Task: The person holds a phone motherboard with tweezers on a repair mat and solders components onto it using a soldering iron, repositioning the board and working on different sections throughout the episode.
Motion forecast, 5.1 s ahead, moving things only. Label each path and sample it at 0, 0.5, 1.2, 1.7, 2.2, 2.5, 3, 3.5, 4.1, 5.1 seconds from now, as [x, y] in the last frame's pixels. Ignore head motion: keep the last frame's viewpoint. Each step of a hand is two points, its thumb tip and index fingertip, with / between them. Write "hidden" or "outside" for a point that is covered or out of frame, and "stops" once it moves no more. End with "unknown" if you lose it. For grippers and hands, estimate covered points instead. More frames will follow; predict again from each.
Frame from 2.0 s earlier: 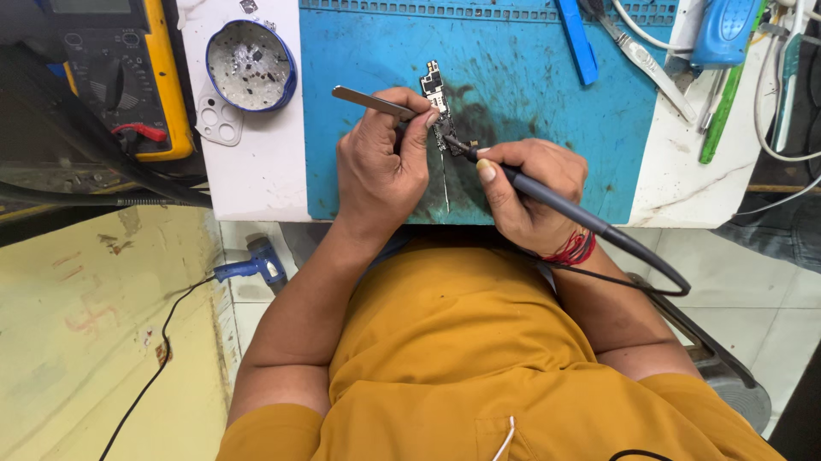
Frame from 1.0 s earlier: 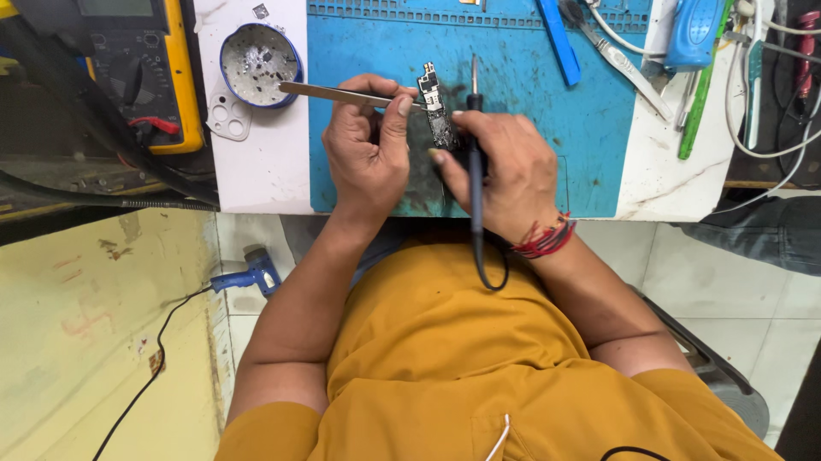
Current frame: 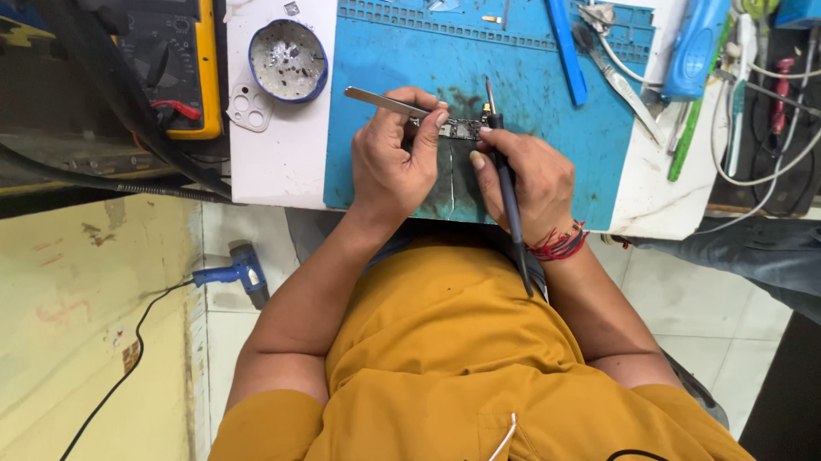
soldering iron: [505, 179] [520, 174] [521, 189] [525, 195] [520, 191] [521, 190] [518, 193] [520, 191] [515, 195] [510, 198]
right hand: [477, 153]/[486, 133] [489, 144]/[507, 120] [486, 159]/[491, 152] [491, 162]/[496, 155] [484, 161]/[493, 151] [488, 160]/[495, 150] [484, 162]/[492, 152] [488, 159]/[496, 149] [487, 162]/[493, 153] [481, 163]/[485, 153]

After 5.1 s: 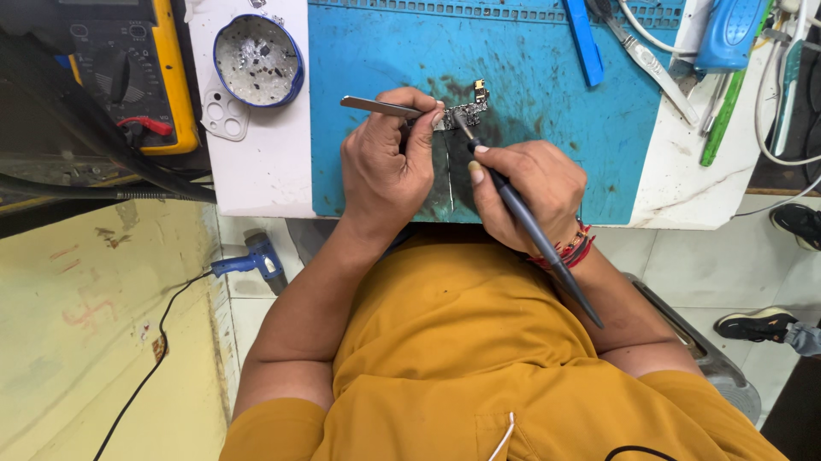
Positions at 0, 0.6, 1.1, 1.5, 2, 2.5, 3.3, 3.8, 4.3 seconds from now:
metal tweezers: [390, 110] [390, 109] [390, 109] [390, 110] [389, 108] [372, 110] [385, 106] stops
soldering iron: [512, 201] [516, 202] [514, 208] [514, 198] [491, 166] [531, 187] [528, 202] stops
right hand: [479, 162]/[483, 152] [483, 162]/[487, 152] [481, 169]/[485, 159] [481, 161]/[490, 146] [460, 155]/[469, 112] [489, 154]/[507, 134] [487, 168]/[497, 165] [487, 160]/[498, 158] [482, 163]/[495, 160]

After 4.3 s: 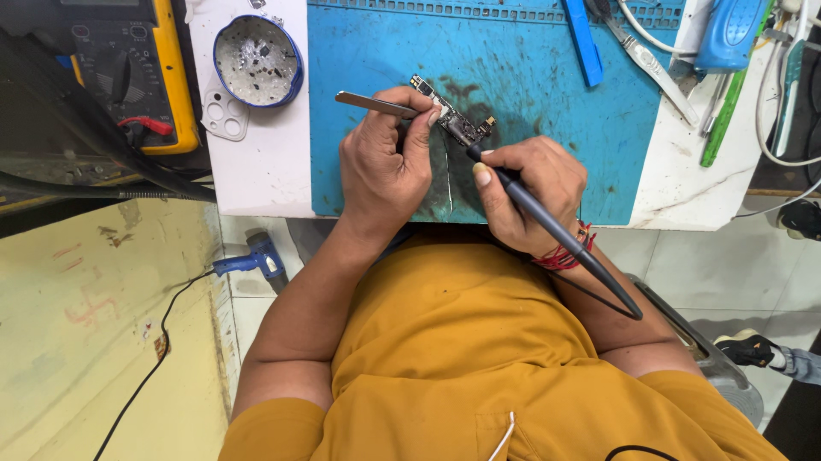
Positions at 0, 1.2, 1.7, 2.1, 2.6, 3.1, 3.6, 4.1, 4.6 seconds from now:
soldering iron: [526, 201] [552, 192] [535, 201] [537, 204] [539, 205] [628, 108] [574, 159] [533, 201] [531, 201]
right hand: [481, 163]/[493, 160] [495, 157]/[514, 141] [488, 159]/[492, 156] [491, 163]/[493, 160] [497, 166]/[500, 162] [656, 89]/[608, 98] [532, 136]/[546, 117] [489, 159]/[494, 161] [488, 158]/[493, 161]

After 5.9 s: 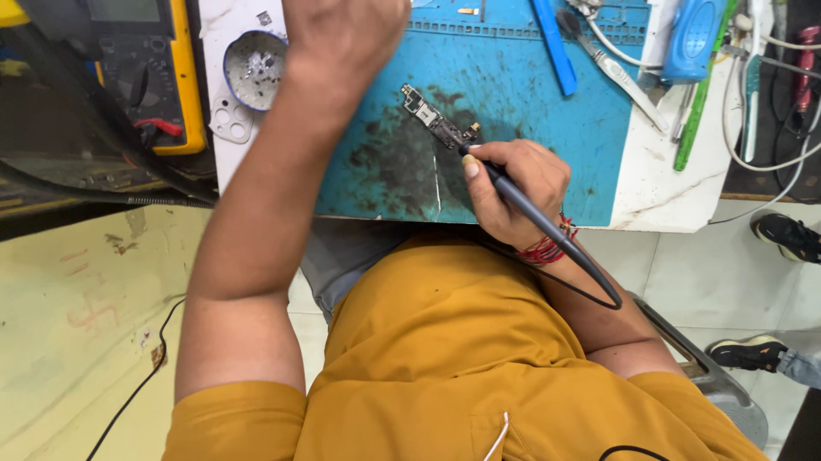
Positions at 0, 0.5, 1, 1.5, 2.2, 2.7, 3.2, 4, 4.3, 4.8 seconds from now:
metal tweezers: hidden hidden hidden [333, 121] [363, 110] stops
right hand: [471, 158]/[479, 152] [468, 157]/[475, 150] [470, 153]/[487, 137] [481, 153]/[486, 151] [467, 155]/[471, 152] [464, 155]/[469, 153] [469, 153]/[474, 152] stops

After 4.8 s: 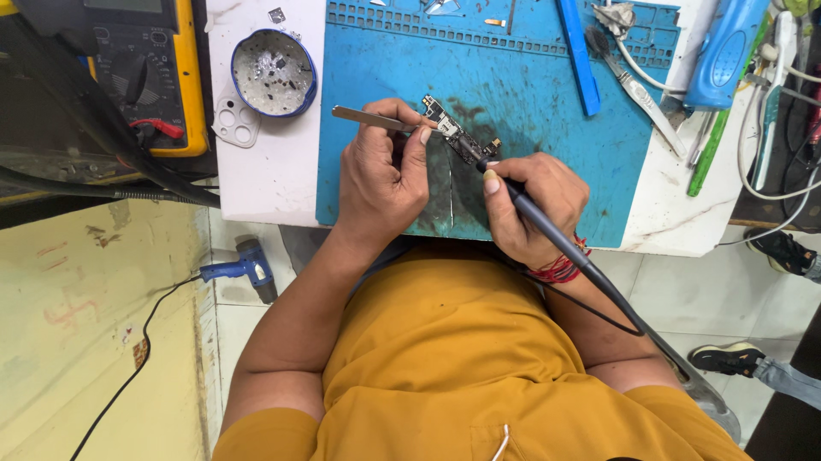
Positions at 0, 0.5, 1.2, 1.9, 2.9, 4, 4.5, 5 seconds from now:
soldering iron: [530, 209] [533, 208] [536, 209] [516, 198] [535, 206] stops
right hand: [493, 172]/[498, 171] [494, 170]/[499, 169] [496, 168]/[502, 171] [480, 169]/[497, 145] [496, 170]/[501, 166] stops

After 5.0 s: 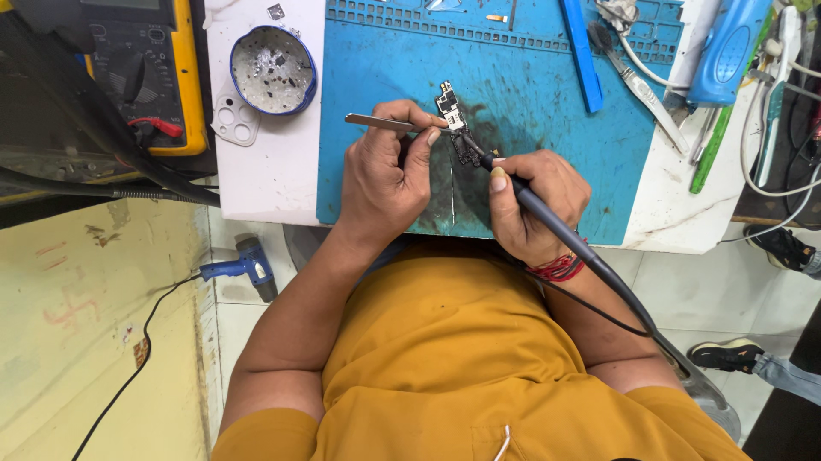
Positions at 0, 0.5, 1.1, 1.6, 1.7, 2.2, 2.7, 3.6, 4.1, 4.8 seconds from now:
soldering iron: [538, 206] [536, 202] [537, 203] [525, 213] [521, 214] [531, 214] stops

